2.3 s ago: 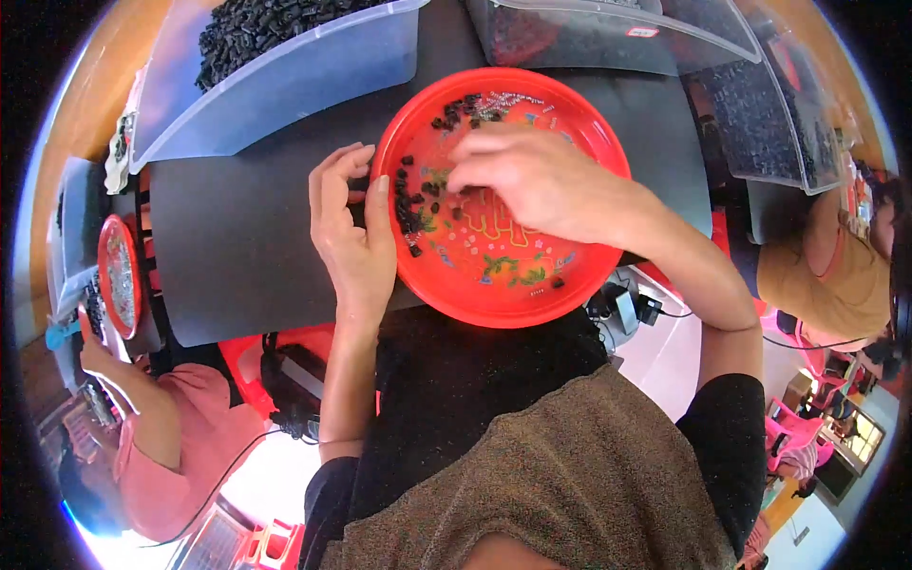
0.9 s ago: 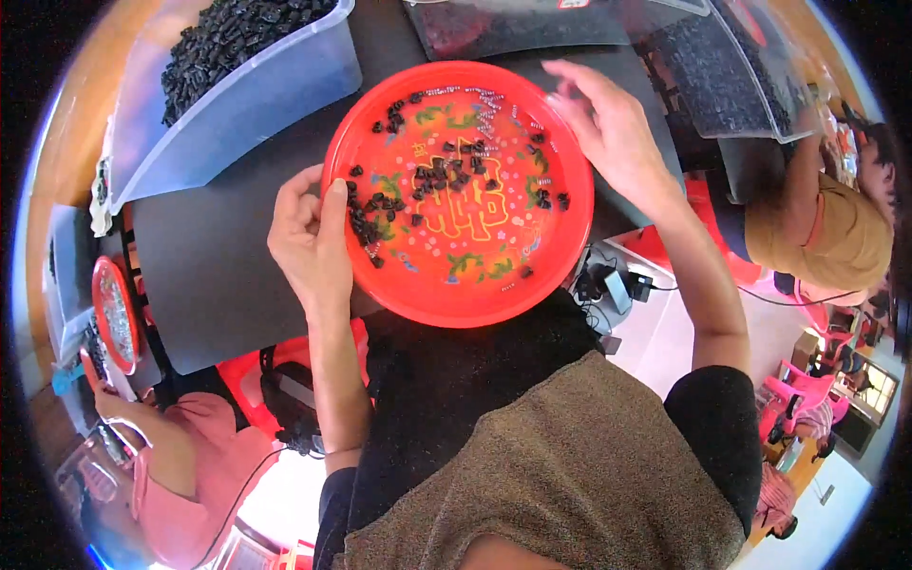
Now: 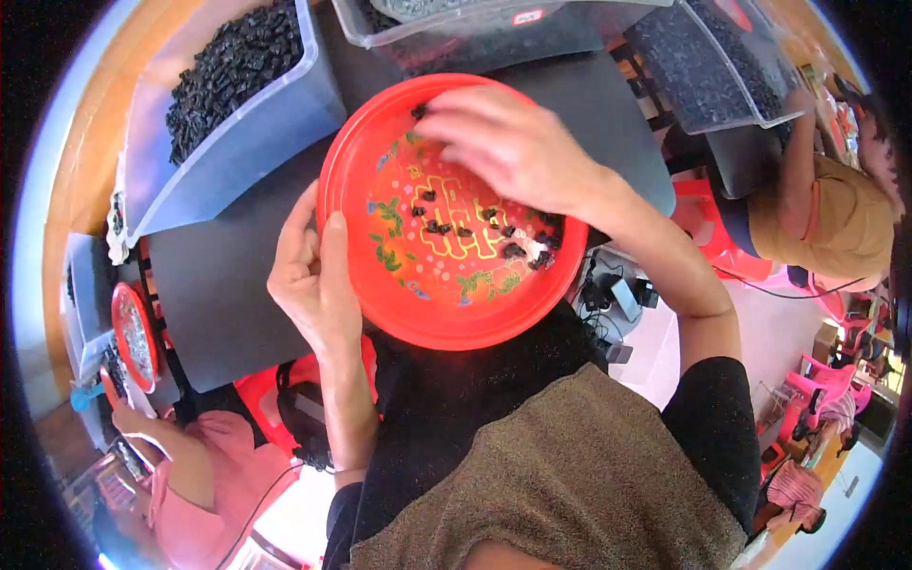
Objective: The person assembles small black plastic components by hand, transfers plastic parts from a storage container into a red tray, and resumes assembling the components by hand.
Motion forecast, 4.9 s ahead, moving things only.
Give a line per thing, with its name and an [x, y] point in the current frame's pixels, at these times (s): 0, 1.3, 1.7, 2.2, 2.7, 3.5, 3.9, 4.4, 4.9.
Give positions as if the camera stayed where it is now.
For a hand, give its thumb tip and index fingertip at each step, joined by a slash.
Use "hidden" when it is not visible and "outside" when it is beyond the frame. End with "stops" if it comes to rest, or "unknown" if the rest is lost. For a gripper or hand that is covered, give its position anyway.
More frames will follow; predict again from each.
red round tray: [453, 212] [414, 218] [413, 216] [414, 217] [410, 221] stops
clear bowl of metal springs: [420, 6] outside outside [627, 43] [637, 210] [610, 175] stops
handful of black plastic parts: hidden hidden hidden hidden hidden hidden hidden [420, 37] outside
left hand: [336, 219]/[316, 189] [307, 232]/[294, 214] [308, 230]/[295, 213] [307, 234]/[294, 215] [303, 239]/[289, 218] [304, 248]/[291, 225] [307, 254]/[292, 231] [308, 251]/[295, 228] [307, 241]/[294, 217]
right hand: [459, 151]/[437, 129] outside outside [736, 36]/[736, 62] [713, 201]/[707, 220] outside [426, 9]/[427, 4] [415, 70]/[415, 26] outside

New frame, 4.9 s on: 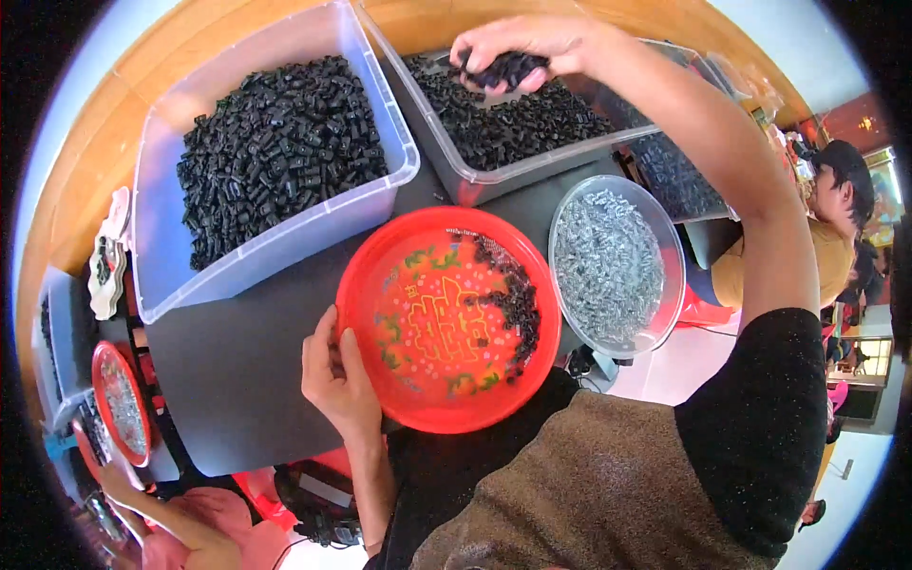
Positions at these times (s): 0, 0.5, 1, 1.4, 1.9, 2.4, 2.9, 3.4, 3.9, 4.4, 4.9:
red round tray: [447, 319] [449, 320] [449, 324] [417, 369] [411, 371] [407, 360] [385, 354] [296, 346] [271, 329] [290, 327] [384, 334]
handful of black plastic parts: [502, 68] [424, 299] [413, 310] hidden hidden hidden hidden hidden hidden hidden hidden
small metal spring: hidden hidden hidden [423, 219] [413, 202] hidden hidden hidden hidden hidden hidden
left hand: [345, 333]/[332, 309] [345, 329]/[332, 305] [345, 342]/[331, 317] [311, 386]/[297, 362] [305, 387]/[291, 365] [295, 374]/[284, 348] [291, 369]/[276, 344] [250, 359]/[236, 332] [237, 348]/[227, 317] [256, 348]/[245, 316] [294, 353]/[283, 325]
right hand: [465, 73]/[459, 76] [435, 351]/[418, 322] [457, 281]/[435, 248] [458, 237]/[459, 230] [432, 229]/[438, 225] [600, 272]/[621, 260] [700, 278]/[709, 275] [729, 312]/[731, 315] [729, 330]/[730, 332] [734, 334]/[736, 336] [747, 248]/[748, 247]

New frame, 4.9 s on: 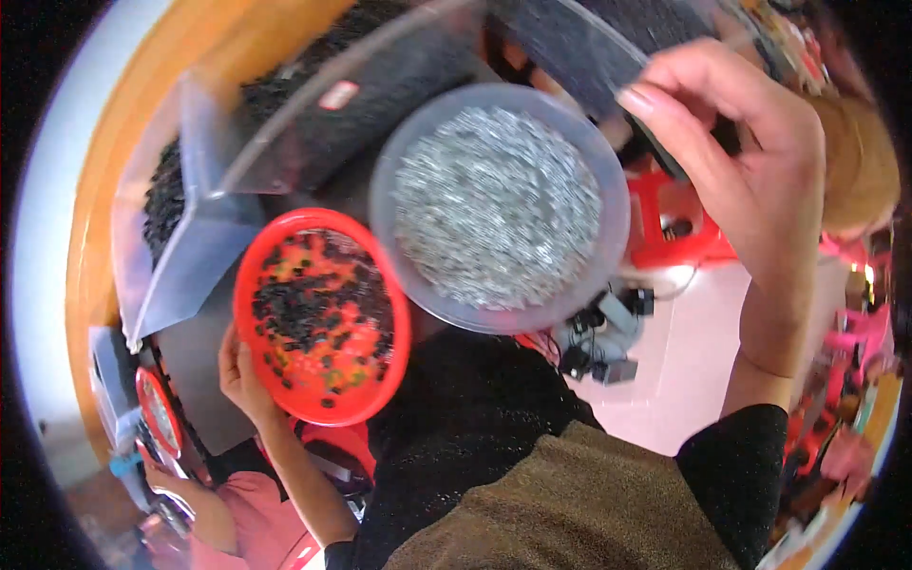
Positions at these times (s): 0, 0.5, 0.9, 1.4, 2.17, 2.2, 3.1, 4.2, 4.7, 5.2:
red round tray: [322, 316] [346, 315] [347, 317] [342, 313] [348, 306] stops
handful of black plastic parts: hidden hidden hidden [315, 136] [262, 305] [281, 314] hidden hidden hidden hidden
handful of black plastic parts: hidden hidden hidden hidden hidden hidden hidden [202, 146] [271, 329] hidden
left hand: [241, 344]/[233, 324] [261, 343]/[252, 323] [266, 347]/[254, 325] [262, 342]/[250, 319] [265, 330]/[255, 309] stops
right hand: [628, 94]/[634, 93] [310, 70]/[319, 40] [317, 110]/[327, 89] [322, 160]/[314, 127] [281, 313]/[276, 303] [298, 317]/[290, 305] [298, 148]/[302, 133] [177, 162]/[177, 150] [278, 357]/[261, 325] [342, 75]/[358, 60]

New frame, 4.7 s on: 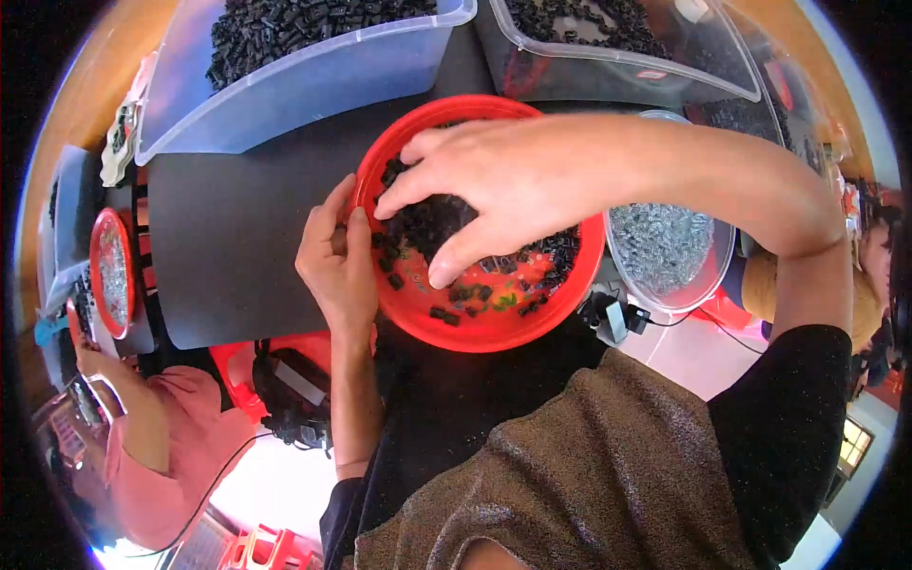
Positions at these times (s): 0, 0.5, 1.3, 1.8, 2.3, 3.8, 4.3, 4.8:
handful of black plastic parts: hidden hidden hidden [568, 36] [491, 134] hidden hidden hidden
handful of black plastic parts: hidden hidden hidden hidden hidden [542, 41] [566, 30] [480, 154]
right hand: [442, 263]/[404, 208] [583, 14]/[586, 9] [549, 50]/[555, 23] [540, 49]/[526, 31] [524, 206]/[497, 181] [528, 76]/[530, 32] [541, 43]/[521, 29] [517, 206]/[480, 175]

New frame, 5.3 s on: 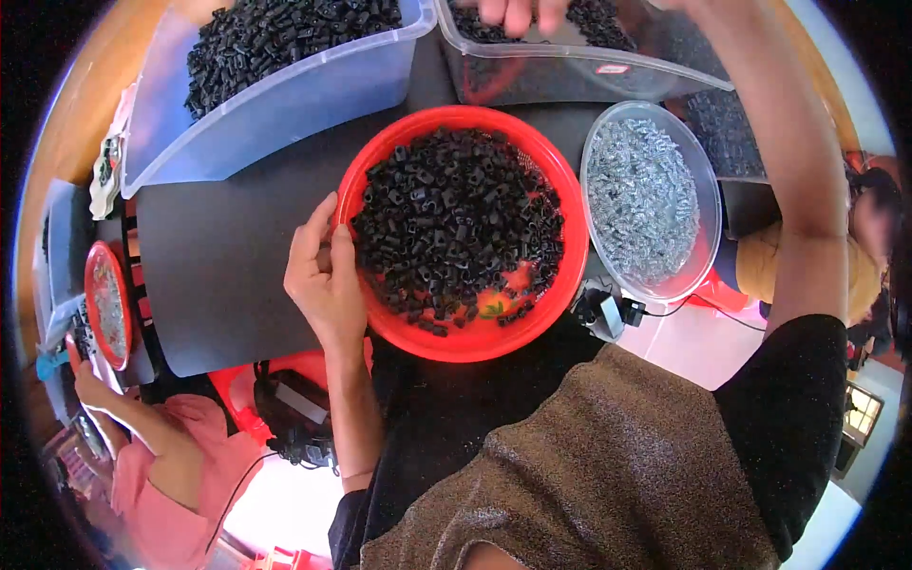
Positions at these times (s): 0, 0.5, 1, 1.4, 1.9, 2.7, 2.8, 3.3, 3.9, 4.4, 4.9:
red round tray: [462, 234] [461, 234] [461, 234] [462, 232] [460, 233] [453, 226] [452, 224] [453, 225] [458, 226] [434, 226] [417, 225]
clear bowl of metal springs: [650, 201] [650, 201] [650, 201] [650, 201] [650, 201] [636, 194] [634, 192] [655, 227] outside [533, 11] [542, 23]
handful of black plastic parts: hidden hidden [501, 43] outside [440, 229] hidden hidden hidden hidden hidden hidden
left hand: [336, 230]/[330, 197] [337, 229]/[330, 198] [338, 229]/[331, 197] [339, 223]/[331, 193] [337, 221]/[329, 194] [333, 222]/[329, 193] [334, 221]/[329, 192] [335, 222]/[330, 192] [344, 257]/[310, 224] [329, 267]/[303, 230] [457, 272]/[473, 238]
right hand: [465, 7]/[460, 10] [501, 47]/[491, 38] [487, 81]/[475, 67] outside [461, 287]/[385, 235] [700, 254]/[699, 302] [694, 254]/[693, 296] [725, 284]/[715, 302] outside [619, 20]/[616, 28] outside

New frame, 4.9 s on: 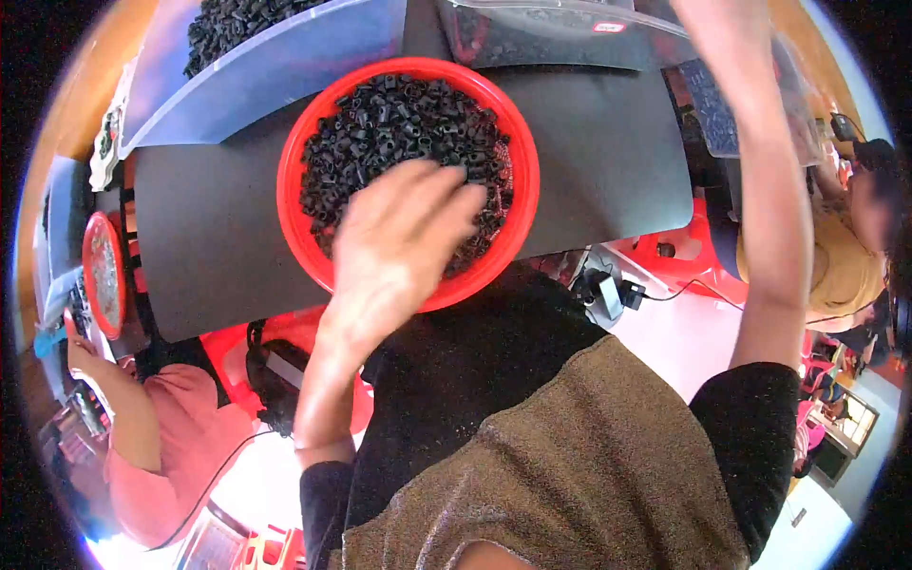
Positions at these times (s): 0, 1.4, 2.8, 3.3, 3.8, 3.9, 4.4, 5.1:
small metal spring: hidden hidden [422, 197] [383, 201] [390, 215] [394, 205] hidden hidden
left hand: [443, 230]/[460, 194] [485, 160]/[487, 152] [385, 215]/[393, 192] [386, 212]/[381, 174] [377, 213]/[377, 181] [376, 211]/[376, 181] [382, 209]/[382, 190] [389, 210]/[386, 198]
right hand: outside [565, 123]/[564, 112] [433, 207]/[438, 197] [408, 209]/[390, 188] [406, 214]/[401, 172] [411, 206]/[412, 166] [416, 197]/[409, 165] [415, 207]/[416, 207]

